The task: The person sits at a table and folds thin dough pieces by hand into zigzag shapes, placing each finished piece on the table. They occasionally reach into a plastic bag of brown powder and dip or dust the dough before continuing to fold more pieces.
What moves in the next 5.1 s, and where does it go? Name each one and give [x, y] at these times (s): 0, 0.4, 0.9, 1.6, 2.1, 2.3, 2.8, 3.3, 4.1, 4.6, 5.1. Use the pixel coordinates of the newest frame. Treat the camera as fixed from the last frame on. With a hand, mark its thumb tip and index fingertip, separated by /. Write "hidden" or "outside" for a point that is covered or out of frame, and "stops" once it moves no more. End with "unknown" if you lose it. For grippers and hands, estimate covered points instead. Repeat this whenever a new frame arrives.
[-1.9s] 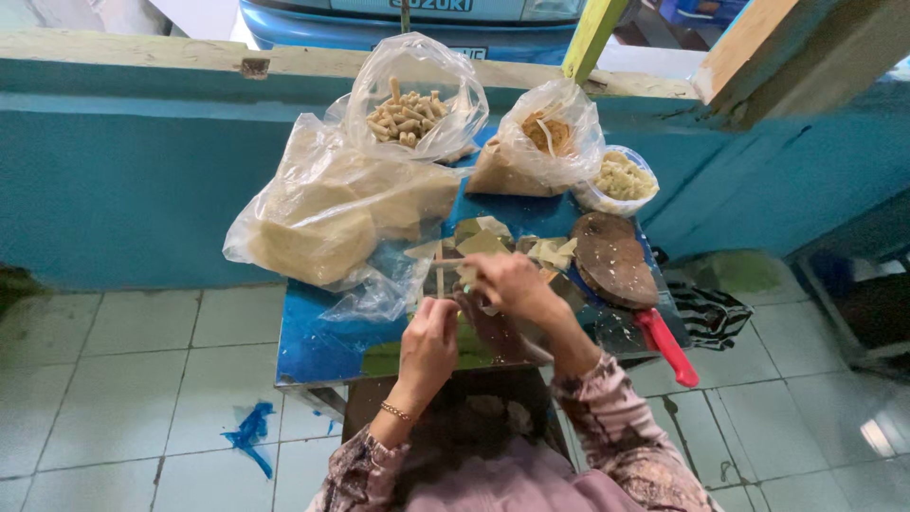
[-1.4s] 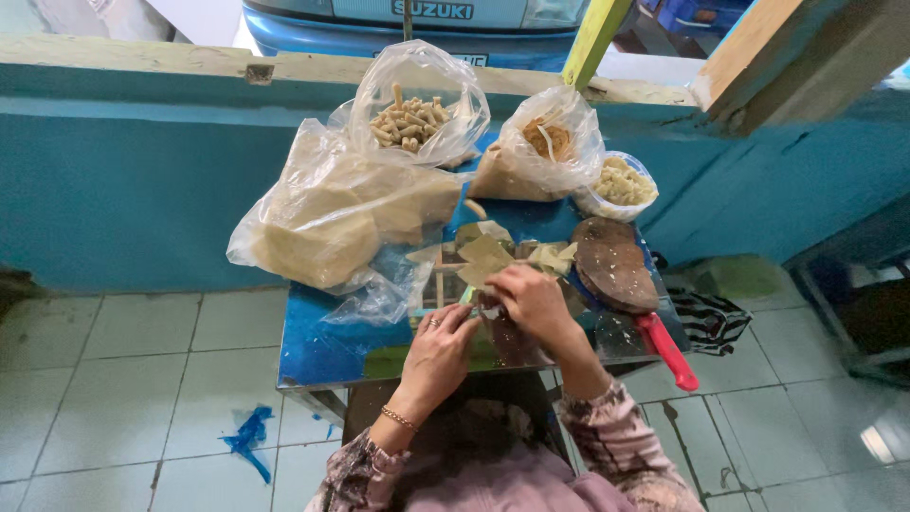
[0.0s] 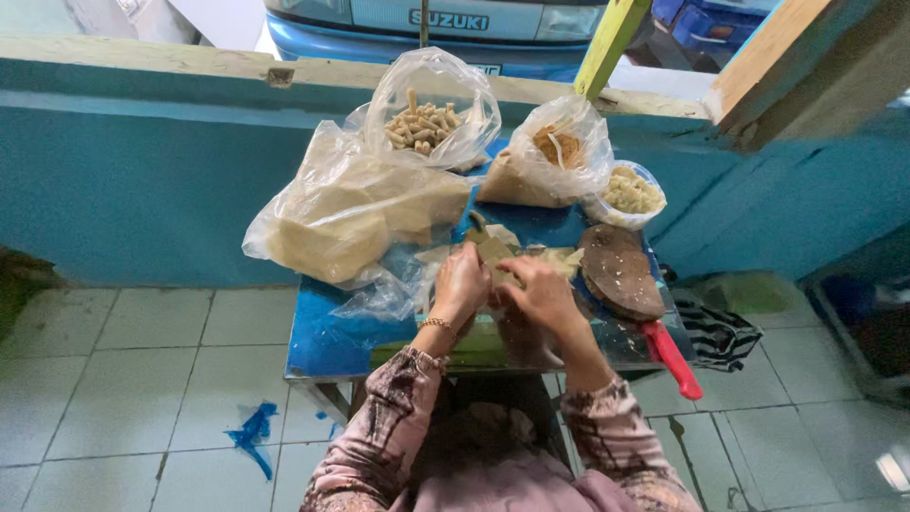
small rolled dough stick: [476, 222] [476, 222] [476, 222] [476, 222] [476, 222] [476, 222] [476, 222] [476, 222] [516, 205] hidden hidden
thin triangular dough piece: [495, 273] [499, 303] [485, 313] stops
left hand: [483, 264]/[476, 260] [483, 285]/[480, 279] [466, 319]/[463, 317] [464, 324]/[461, 321] [464, 325]/[459, 325] [464, 325]/[460, 324] [467, 321]/[458, 323] [463, 324]/[458, 326] stops
right hand: [498, 285]/[499, 263] [514, 305]/[512, 300] [481, 192]/[481, 190] [610, 223]/[615, 212] [591, 240]/[578, 224] [504, 323]/[478, 295] [491, 317]/[477, 297] [598, 212]/[611, 193] [523, 212]/[531, 207] [543, 120]/[546, 123] [558, 140]/[560, 144]

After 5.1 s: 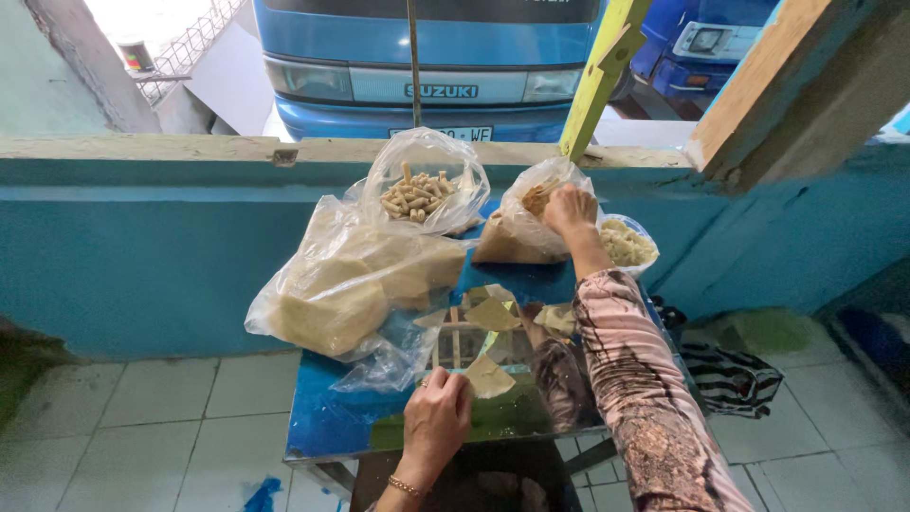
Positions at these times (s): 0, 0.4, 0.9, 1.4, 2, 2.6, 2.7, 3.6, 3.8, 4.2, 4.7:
white plastic spoon: [565, 208] [571, 208] [575, 218] [521, 355] [512, 375] [520, 368] [529, 353] [547, 208] stops
left hand: [466, 390]/[461, 390] [467, 390]/[461, 392] [466, 387]/[461, 390] [465, 380]/[470, 374] [473, 385]/[481, 376] [476, 392]/[484, 375] [472, 395]/[483, 369] [468, 380]/[455, 379] [472, 378]/[461, 376] [472, 383]/[467, 375] [480, 385]/[477, 378]
right hand: [550, 196]/[553, 199] [584, 193]/[581, 198] [591, 209]/[583, 209] [546, 351]/[537, 349] [535, 369]/[527, 362] [543, 359]/[536, 356] [555, 351]/[544, 349] [506, 379]/[514, 374] [507, 376]/[514, 368] [513, 380]/[519, 367] [504, 381]/[502, 370]

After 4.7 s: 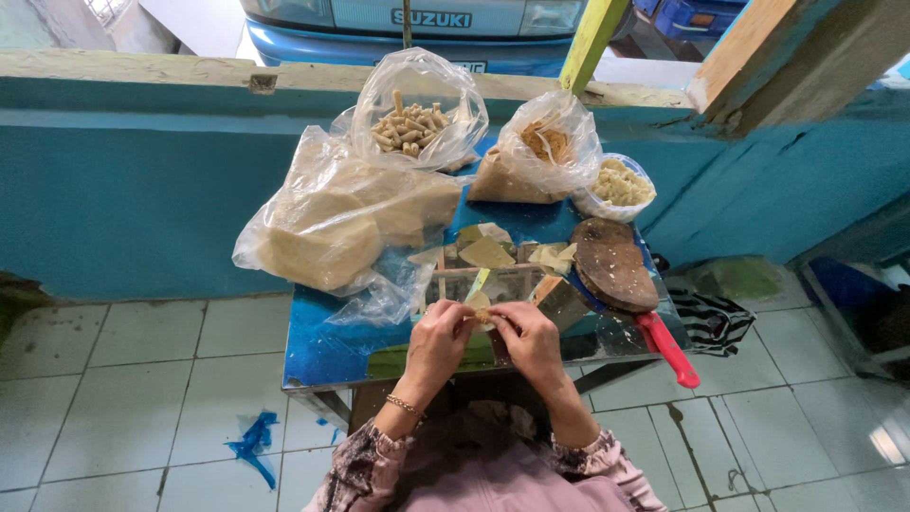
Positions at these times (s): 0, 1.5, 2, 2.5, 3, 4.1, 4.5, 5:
thin triangular dough piece: [481, 311] [478, 326] [479, 318] [467, 253] hidden hidden hidden hidden
thin triangular dough piece: [486, 253] [486, 253] [486, 253] [486, 253] [485, 253] [484, 305] [472, 317] [489, 330]
left hand: [472, 322]/[469, 315] [474, 326]/[469, 328] [475, 322]/[474, 322] [456, 302]/[457, 299] [471, 297]/[470, 285] [463, 301]/[453, 299] [465, 300]/[458, 290] [487, 315]/[487, 311]
right hand: [495, 319]/[494, 308] [481, 324]/[485, 318] [487, 324]/[486, 310] [491, 266]/[471, 245] [498, 247]/[511, 242] [607, 201]/[614, 191] [479, 321]/[478, 303] [500, 317]/[496, 311]

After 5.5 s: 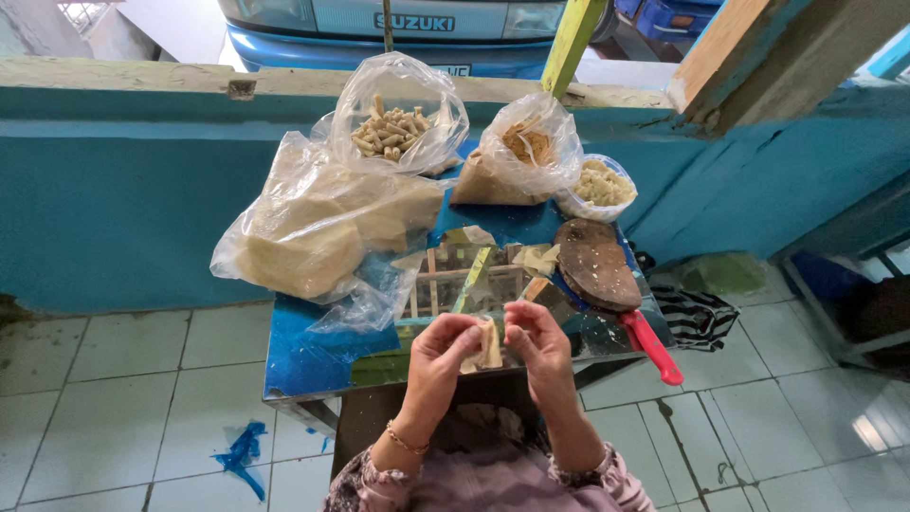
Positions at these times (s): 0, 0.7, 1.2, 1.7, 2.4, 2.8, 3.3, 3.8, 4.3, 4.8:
white plastic spoon: [526, 146] [526, 146] [526, 146] [526, 146] [526, 146] [526, 146] [530, 148] [534, 149] [512, 274] [492, 311]
thin triangular dough piece: [485, 344] [475, 309] stops
left hand: [475, 328]/[479, 324] [460, 305]/[459, 294] [449, 307]/[450, 298] [455, 327]/[454, 324] [459, 331]/[457, 332] [457, 333]/[455, 331] [462, 338]/[457, 335] [462, 337]/[457, 333] [447, 321]/[448, 315] [458, 317]/[463, 307]
right hand: [512, 325]/[511, 303] [475, 286]/[469, 277] [583, 211]/[587, 200] [493, 312]/[477, 284] [494, 323]/[470, 304] [543, 155]/[545, 153] [530, 141]/[532, 143] [556, 148]/[554, 159] [538, 268]/[529, 268] [511, 303]/[508, 298]

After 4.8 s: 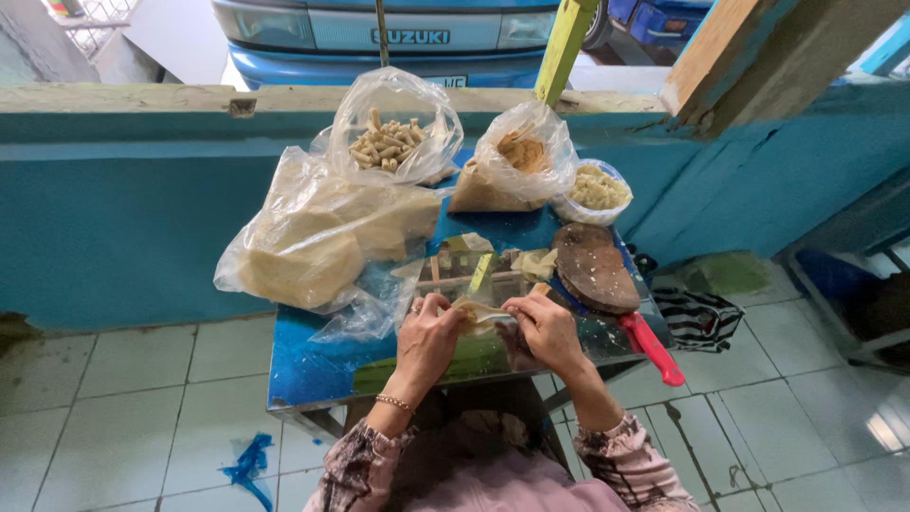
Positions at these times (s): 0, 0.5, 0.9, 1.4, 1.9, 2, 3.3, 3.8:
white plastic spoon: [492, 317] [496, 310] [551, 183] [531, 168] stops
left hand: [459, 324]/[464, 314] [451, 327]/[460, 311] [453, 331]/[460, 308] [439, 321]/[434, 323] [448, 316]/[441, 315] [453, 319]/[447, 314] [459, 323]/[456, 317] [461, 320]/[460, 320]
right hand: [512, 308]/[508, 304] [518, 302]/[515, 299] [577, 179]/[569, 181] [496, 319]/[500, 311] [483, 325]/[492, 312] [485, 321]/[490, 304] [475, 341]/[471, 331] [473, 340]/[474, 328]

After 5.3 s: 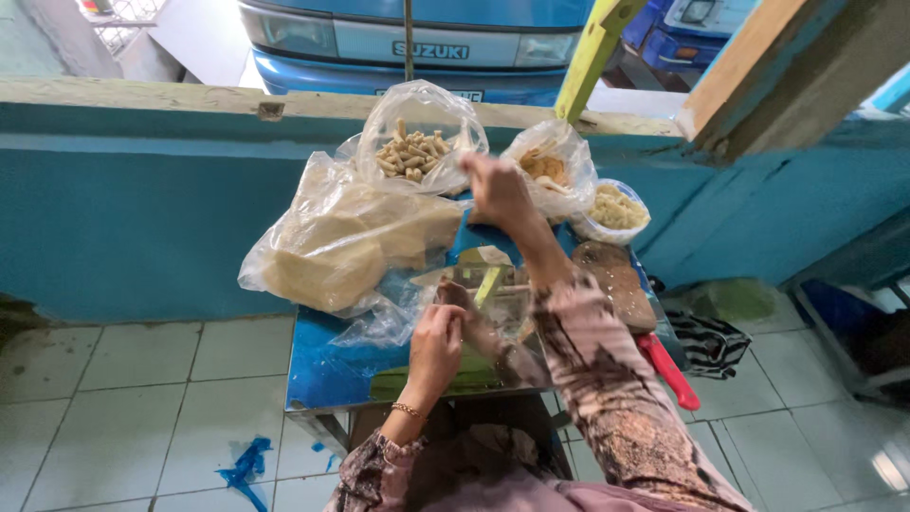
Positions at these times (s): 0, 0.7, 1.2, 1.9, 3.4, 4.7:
torn dough scrap: hidden [543, 284] [511, 306] [536, 316] [515, 349] [482, 330]
left hand: [457, 318]/[460, 315] [465, 322]/[467, 319] [512, 316]/[512, 311] [490, 309]/[492, 284] [497, 344]/[489, 341] [465, 342]/[466, 338]
right hand: [471, 166]/[461, 158] [552, 277]/[558, 270] [535, 310]/[519, 304] [548, 316]/[541, 310] [516, 331]/[514, 315] [553, 277]/[552, 273]

